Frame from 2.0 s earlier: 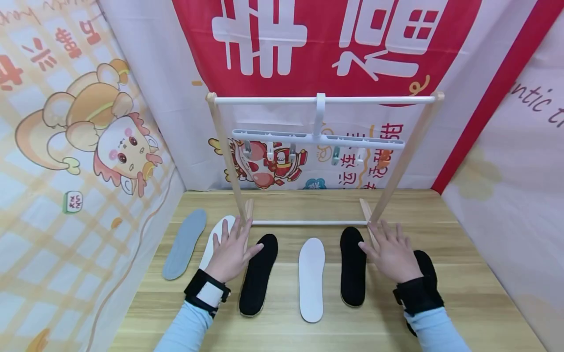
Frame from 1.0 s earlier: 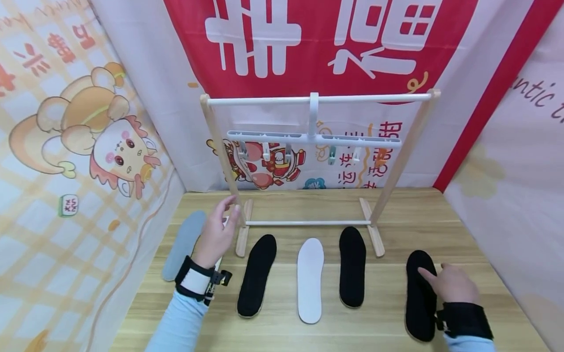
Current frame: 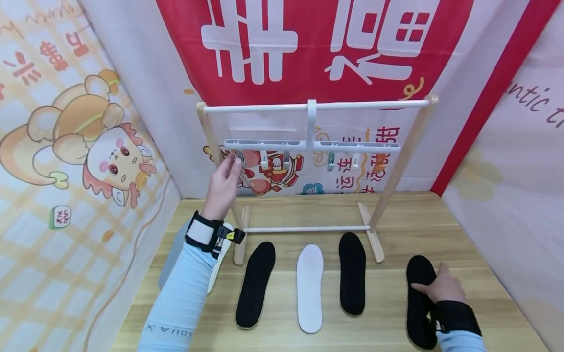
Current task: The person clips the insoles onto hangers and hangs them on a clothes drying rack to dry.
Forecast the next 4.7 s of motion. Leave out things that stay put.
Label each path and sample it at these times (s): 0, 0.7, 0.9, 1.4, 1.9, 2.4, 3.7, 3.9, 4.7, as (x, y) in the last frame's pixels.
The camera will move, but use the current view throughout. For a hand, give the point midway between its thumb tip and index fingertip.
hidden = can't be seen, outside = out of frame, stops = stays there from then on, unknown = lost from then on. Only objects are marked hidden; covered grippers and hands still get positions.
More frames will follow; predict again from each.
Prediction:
black insole: (420, 301) (404, 267) (384, 256) (326, 247) (288, 243) (268, 245) (256, 239) (255, 239) (253, 229)
left hand: (233, 156) (240, 160) (240, 163) (240, 171) (241, 175) (241, 173) (242, 175) stops
right hand: (422, 273) (409, 248) (388, 239) (328, 228) (288, 221) (267, 222) (255, 215) (254, 214) (251, 211)

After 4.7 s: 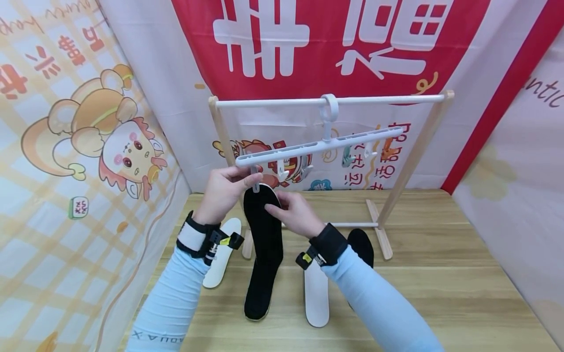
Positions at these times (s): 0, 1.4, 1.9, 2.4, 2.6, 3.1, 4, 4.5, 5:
black insole: (264, 223) (276, 199) stops
black insole: (361, 250) (361, 250) (361, 250) (361, 250) (361, 250) (361, 250) (361, 269) (358, 269) (357, 265)
left hand: (257, 171) (258, 164) (259, 162) (247, 171) (244, 183) (246, 227) (258, 269) (264, 262) (266, 239)
right hand: (261, 206) (292, 198) (309, 201) (331, 211) (343, 220) (364, 242) (364, 251) (358, 253) (359, 246)

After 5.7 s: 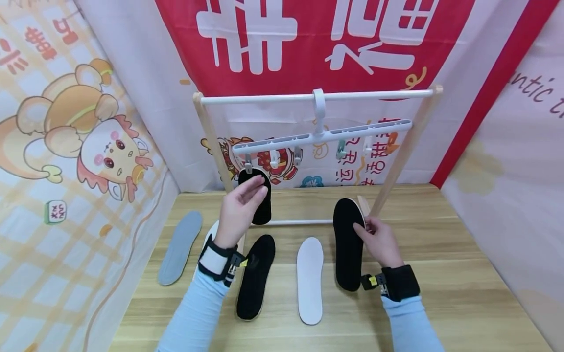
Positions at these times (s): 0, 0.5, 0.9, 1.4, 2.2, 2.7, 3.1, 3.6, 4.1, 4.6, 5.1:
black insole: (348, 244) (342, 242) (342, 242) (333, 239) (299, 231) (293, 228) (293, 224) (295, 223) (295, 221) (296, 212) (300, 204)
pale blue clip hanger: (320, 137) (319, 137) (319, 138) (319, 140) (320, 146) (323, 147) (323, 147) (324, 148) (325, 146) (329, 144) (330, 141)
left hand: (259, 183) (267, 161) (271, 154) (272, 156) (271, 160) (272, 161) (272, 161) (273, 160) (275, 162) (276, 164) (279, 164)
right hand: (352, 225) (340, 222) (335, 222) (325, 220) (297, 213) (290, 208) (289, 204) (288, 203) (289, 203) (291, 198) (295, 191)

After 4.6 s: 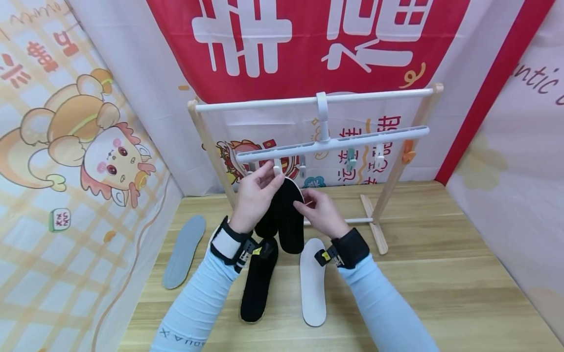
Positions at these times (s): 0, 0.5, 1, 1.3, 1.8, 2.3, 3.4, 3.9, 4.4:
black insole: (289, 215) (296, 206) (294, 200) (288, 196) stops
white insole: (313, 283) (313, 283) (313, 283) (313, 283) (313, 283) (313, 283) (309, 280) (309, 267) (325, 257)
left hand: (274, 166) (277, 166) (275, 168) (270, 169) (259, 191) (252, 228) (241, 256) (242, 256) (248, 248)
right hand: (291, 200) (294, 192) (297, 193) (300, 195) (310, 207) (317, 241) (308, 270) (312, 262) (327, 257)

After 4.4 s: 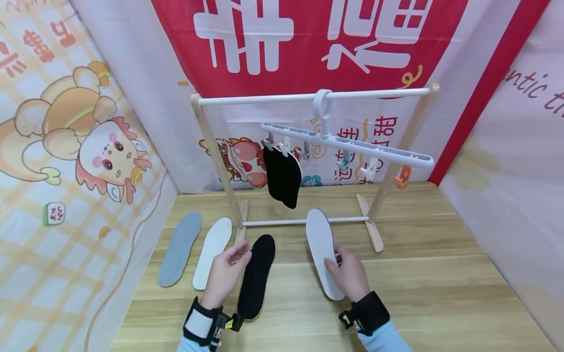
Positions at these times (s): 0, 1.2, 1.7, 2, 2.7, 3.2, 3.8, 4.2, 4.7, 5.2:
white insole: (323, 254) (331, 243) (331, 238) (329, 234) (327, 228) (322, 226) (318, 223) (313, 221) (311, 220) (309, 217)
pale blue clip hanger: (330, 140) (330, 140) (328, 139) (328, 141) (329, 144) (327, 147) (322, 145) stops
left hand: (246, 245) (293, 150) (297, 145) (301, 148) (304, 153) (301, 153) (299, 154) stops
right hand: (324, 254) (332, 244) (331, 238) (329, 235) (327, 230) (322, 228) (318, 225) (313, 223) (311, 223) (310, 219)

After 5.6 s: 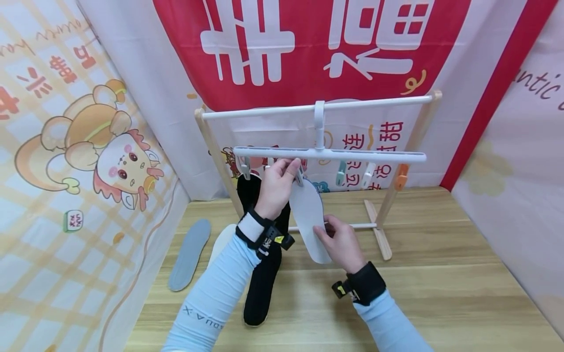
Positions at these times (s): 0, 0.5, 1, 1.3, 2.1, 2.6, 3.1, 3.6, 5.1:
white insole: (309, 220) (310, 213) (310, 204) (311, 202) (306, 195) stops
black insole: (262, 285) (262, 285) (262, 285) (262, 285) (262, 285) (262, 285) (262, 285) (262, 285) (273, 259)
left hand: (296, 161) (298, 160) (300, 161) (300, 162) (281, 174) (248, 221) (241, 256) (250, 257) (265, 235)
right hand: (310, 222) (309, 214) (308, 204) (308, 203) (327, 213) (335, 247) (338, 268) (339, 257) (333, 163)

